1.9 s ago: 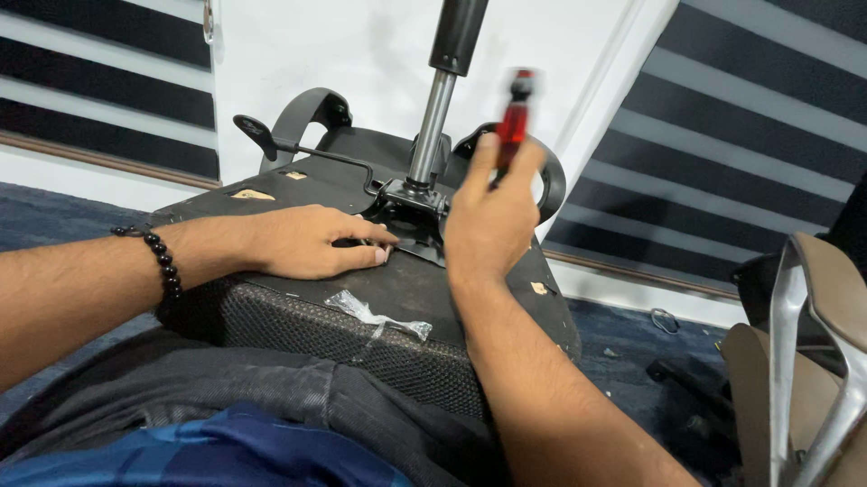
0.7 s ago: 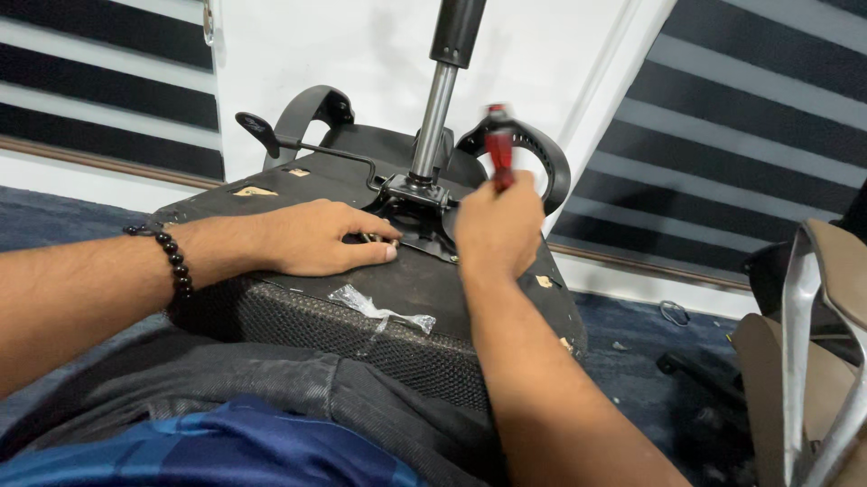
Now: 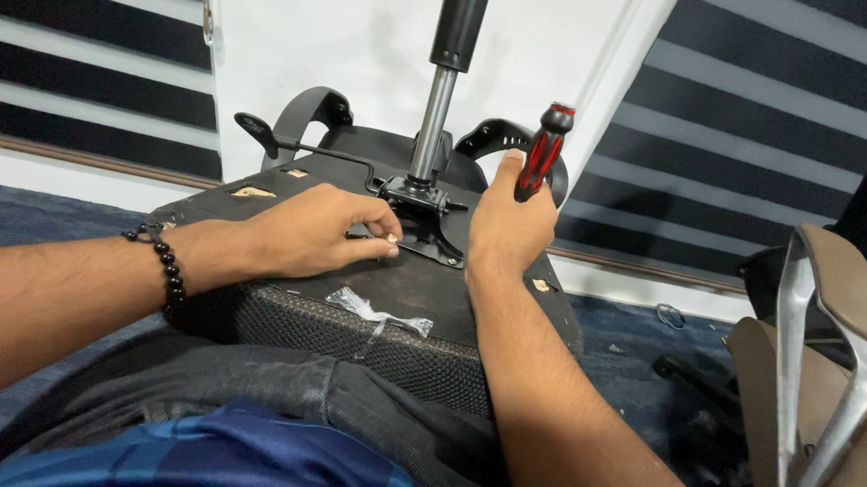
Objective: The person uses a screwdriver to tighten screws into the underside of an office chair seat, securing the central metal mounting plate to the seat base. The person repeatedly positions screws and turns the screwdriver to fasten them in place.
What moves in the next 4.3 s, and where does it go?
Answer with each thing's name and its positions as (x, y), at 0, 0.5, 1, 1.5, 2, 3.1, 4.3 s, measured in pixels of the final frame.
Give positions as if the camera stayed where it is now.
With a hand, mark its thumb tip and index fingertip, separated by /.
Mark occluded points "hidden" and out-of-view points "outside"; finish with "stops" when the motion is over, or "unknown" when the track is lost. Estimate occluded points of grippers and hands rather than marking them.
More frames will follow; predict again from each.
red and black screwdriver: (534, 173) (524, 172) (516, 171) stops
brass screw: (390, 239) (413, 248) (435, 257) (457, 265) hidden hidden hidden
left hand: (390, 253)/(391, 237) (434, 256)/(442, 252) (437, 252)/(440, 244) (457, 275)/(465, 257) (457, 260)/(460, 252) (463, 253)/(457, 240) (460, 264)/(461, 249)
right hand: (516, 150)/(498, 187) (505, 152)/(489, 192) (496, 150)/(487, 194) (489, 151)/(482, 198) (486, 153)/(482, 197) (497, 145)/(482, 194) (493, 148)/(481, 198)

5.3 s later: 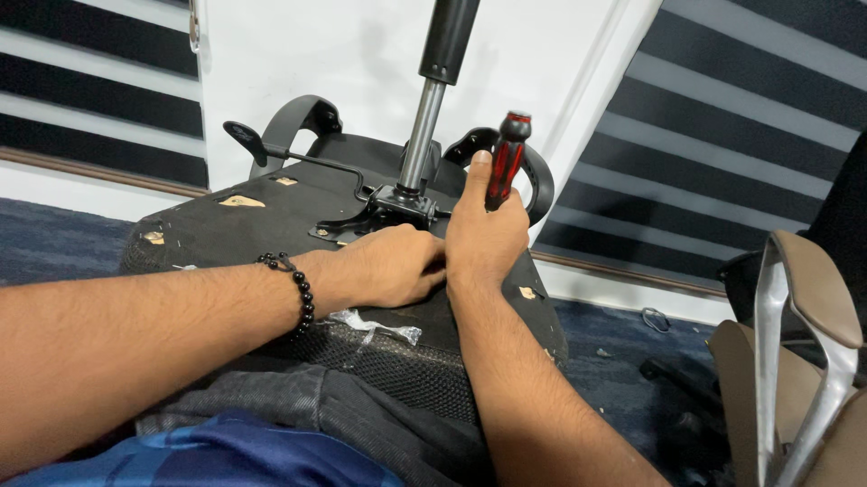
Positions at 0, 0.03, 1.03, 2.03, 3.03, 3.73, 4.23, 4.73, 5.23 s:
red and black screwdriver: (503, 179) (505, 180) (443, 175) (369, 230) (375, 223) (387, 216) stops
brass screw: hidden hidden hidden hidden hidden hidden (295, 273) (348, 278) (348, 278)
left hand: (441, 274)/(437, 270) (441, 274)/(438, 269) (403, 232)/(401, 225) (350, 266)/(340, 265) (371, 265)/(367, 241) (366, 254)/(331, 270) (338, 212)/(336, 230) (322, 167)/(327, 207) (359, 248)/(317, 264)
right hand: (482, 154)/(470, 201) (484, 154)/(473, 200) (413, 157)/(433, 196) (370, 244)/(372, 228) (371, 240)/(370, 231) (383, 232)/(385, 221) stops

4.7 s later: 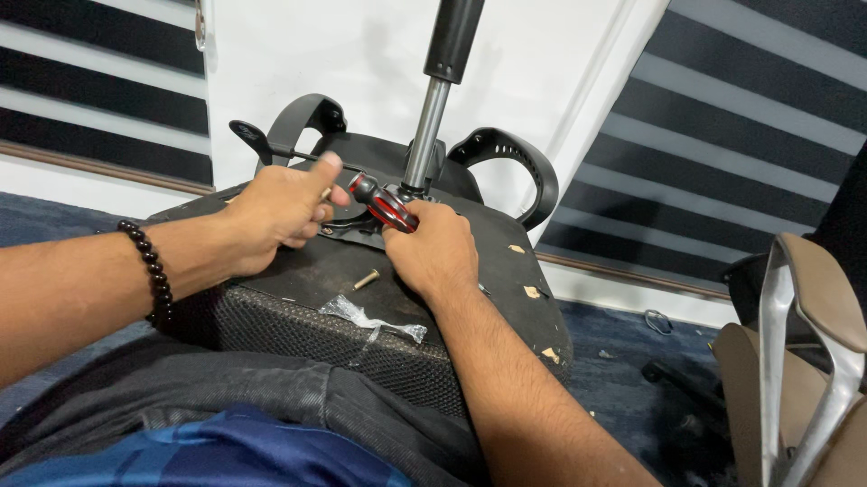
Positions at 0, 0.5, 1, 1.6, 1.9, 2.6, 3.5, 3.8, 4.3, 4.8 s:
red and black screwdriver: (397, 214) (393, 217) (393, 219) (388, 235) (389, 233) (420, 226) (390, 227) (389, 225) (395, 224) (449, 211)
brass screw: (366, 280) (366, 280) (345, 246) (320, 206) (296, 216) hidden hidden hidden hidden hidden
left hand: (329, 167)/(334, 207) (366, 248)/(324, 264) (385, 291)/(338, 287) (349, 189)/(325, 215) (341, 173)/(331, 202) (378, 263)/(374, 264) (373, 268)/(367, 258) (372, 274)/(366, 262) (380, 276)/(362, 275) (381, 253)/(350, 272)
right hand: (393, 230)/(394, 220) (390, 232)/(392, 222) (393, 235)/(394, 225) (377, 251)/(384, 239) (381, 247)/(388, 236) (420, 243)/(424, 233) (391, 247)/(393, 230) (388, 242)/(389, 230) (397, 244)/(397, 228) (442, 227)/(462, 228)

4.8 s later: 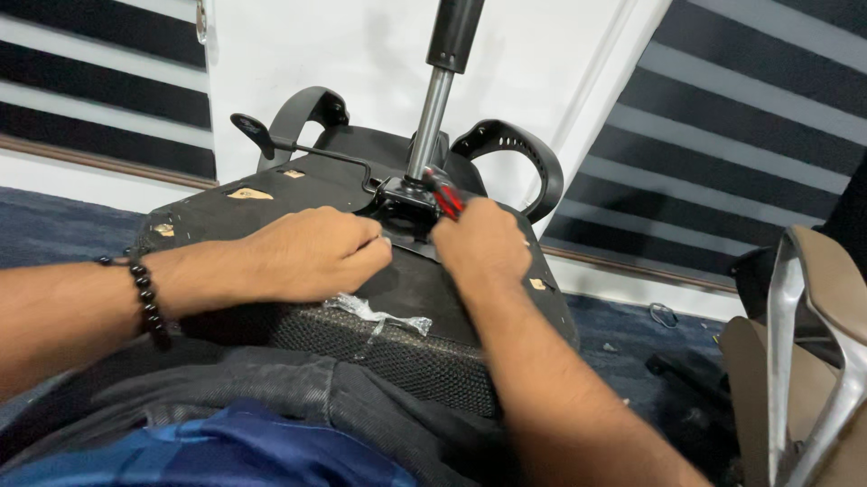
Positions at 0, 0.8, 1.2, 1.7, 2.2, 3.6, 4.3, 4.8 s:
red and black screwdriver: (451, 204) (558, 264) (569, 278) (565, 295) (555, 307) (566, 292) (521, 285) (534, 309)
black office chair seat with mounting plate and gas lift: (371, 261) (367, 258) (373, 264) (386, 255) (391, 255) (380, 250) (368, 251) (373, 250)
left hand: (382, 246)/(351, 264) (375, 244)/(342, 266) (341, 228)/(298, 258) (276, 156)/(253, 192) (329, 190)/(300, 224) (325, 225)/(325, 241) (226, 156)/(228, 188) (225, 138)/(233, 171)
right hand: (443, 220)/(464, 222) (529, 258)/(507, 277) (536, 277)/(510, 292) (530, 290)/(534, 296) (526, 296)/(529, 299) (532, 295)/(538, 283) (492, 290)/(494, 278) (497, 306)/(497, 298)

